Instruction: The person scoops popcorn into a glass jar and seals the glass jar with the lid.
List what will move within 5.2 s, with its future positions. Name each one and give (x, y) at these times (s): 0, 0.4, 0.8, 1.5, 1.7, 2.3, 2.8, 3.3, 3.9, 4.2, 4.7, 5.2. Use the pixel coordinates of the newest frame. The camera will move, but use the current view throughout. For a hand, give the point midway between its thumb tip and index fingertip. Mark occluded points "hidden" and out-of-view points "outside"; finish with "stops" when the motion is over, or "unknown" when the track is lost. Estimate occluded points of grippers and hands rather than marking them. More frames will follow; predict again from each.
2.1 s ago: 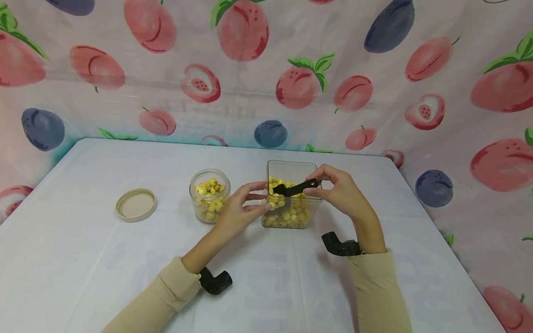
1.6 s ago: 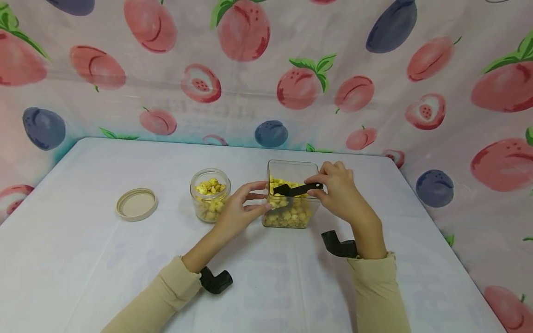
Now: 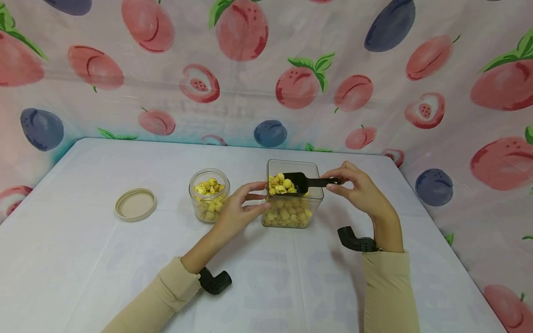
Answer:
black plastic scoop: (301, 183) (303, 181) (304, 179) (307, 178) (307, 178) (300, 175) (298, 171) (290, 169) (276, 169) (269, 169) (263, 172) (258, 173)
left hand: (269, 194) (269, 194) (269, 194) (269, 194) (269, 194) (269, 193) (255, 177) (221, 161) (202, 178) (201, 185) stops
right hand: (325, 183) (327, 182) (328, 181) (332, 180) (332, 180) (327, 178) (326, 175) (319, 174) (305, 173) (297, 174) (290, 176) (285, 177)

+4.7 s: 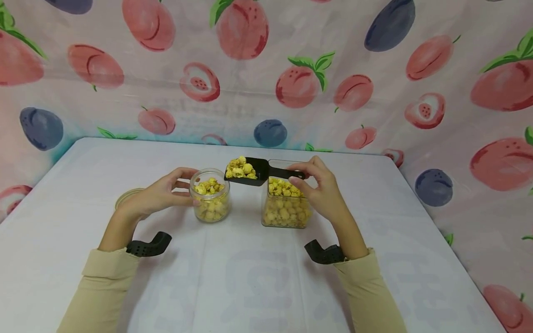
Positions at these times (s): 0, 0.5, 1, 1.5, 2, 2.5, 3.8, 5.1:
black plastic scoop: (262, 171) (257, 172) (251, 175) (251, 173) (250, 172) (250, 174) (248, 175) (259, 169)
right hand: (290, 175) (284, 176) (276, 178) (275, 176) (274, 175) (273, 175) (275, 173) (288, 175)

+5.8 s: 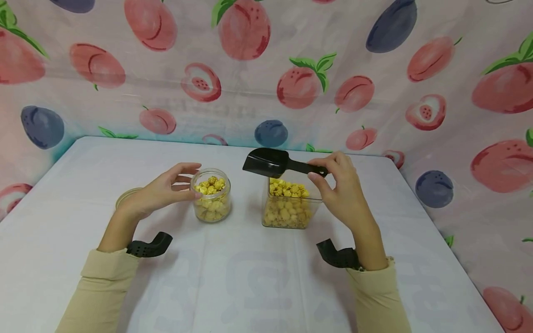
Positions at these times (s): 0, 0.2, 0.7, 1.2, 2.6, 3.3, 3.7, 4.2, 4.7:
black plastic scoop: (278, 163) (284, 161) (289, 160) (294, 157) (300, 158) (308, 163) (311, 167) (316, 175) (316, 176)
left hand: (203, 179) (207, 174) (230, 175) (261, 187) (269, 194) stops
right hand: (309, 171) (315, 169) (320, 168) (326, 166) (331, 166) (338, 166) (336, 169) (333, 167) (333, 162)

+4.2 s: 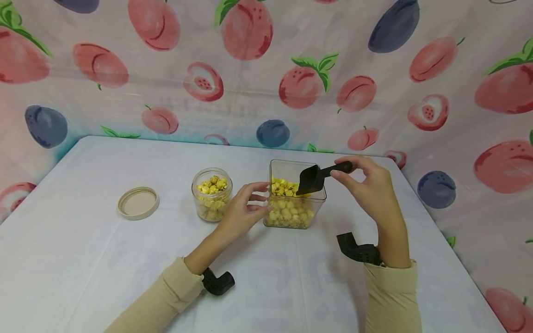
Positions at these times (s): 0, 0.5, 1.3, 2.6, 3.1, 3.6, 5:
black plastic scoop: (318, 176) (319, 176) (304, 181) (300, 180) (296, 188) (297, 189) (298, 184)
right hand: (335, 168) (335, 162) (316, 171) (320, 168) (314, 181) (314, 186) (318, 181)

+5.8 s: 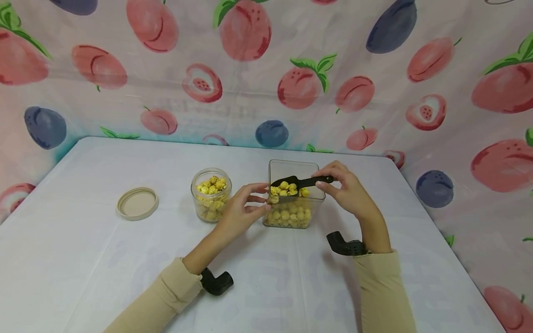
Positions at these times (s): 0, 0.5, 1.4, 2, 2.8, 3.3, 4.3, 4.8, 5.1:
black plastic scoop: (297, 184) (300, 185) (301, 182) (304, 177) (306, 169) (303, 165) (305, 163) (303, 159) (300, 158)
left hand: (271, 195) (271, 196) (271, 195) (270, 195) (269, 194) (269, 195) (263, 186) (244, 173) (227, 163)
right hand: (316, 181) (320, 181) (323, 179) (324, 176) (329, 170) (326, 167) (328, 164) (328, 162) (324, 161)

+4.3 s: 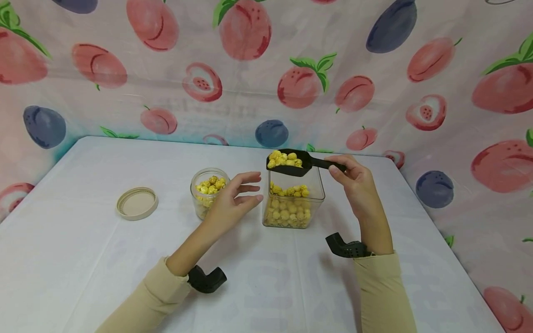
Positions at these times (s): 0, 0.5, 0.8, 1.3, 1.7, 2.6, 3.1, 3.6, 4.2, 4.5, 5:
black plastic scoop: (304, 162) (303, 158) (300, 158) (287, 161) (279, 163) (266, 169) (258, 174) (255, 176) (250, 178) (248, 179) (236, 180)
left hand: (263, 185) (244, 171) (226, 162) (207, 160) (201, 171) (205, 187) stops
right hand: (328, 164) (327, 162) (324, 160) (311, 163) (304, 165) (290, 171) (280, 175) (276, 177) (271, 177) (269, 178) (261, 176)

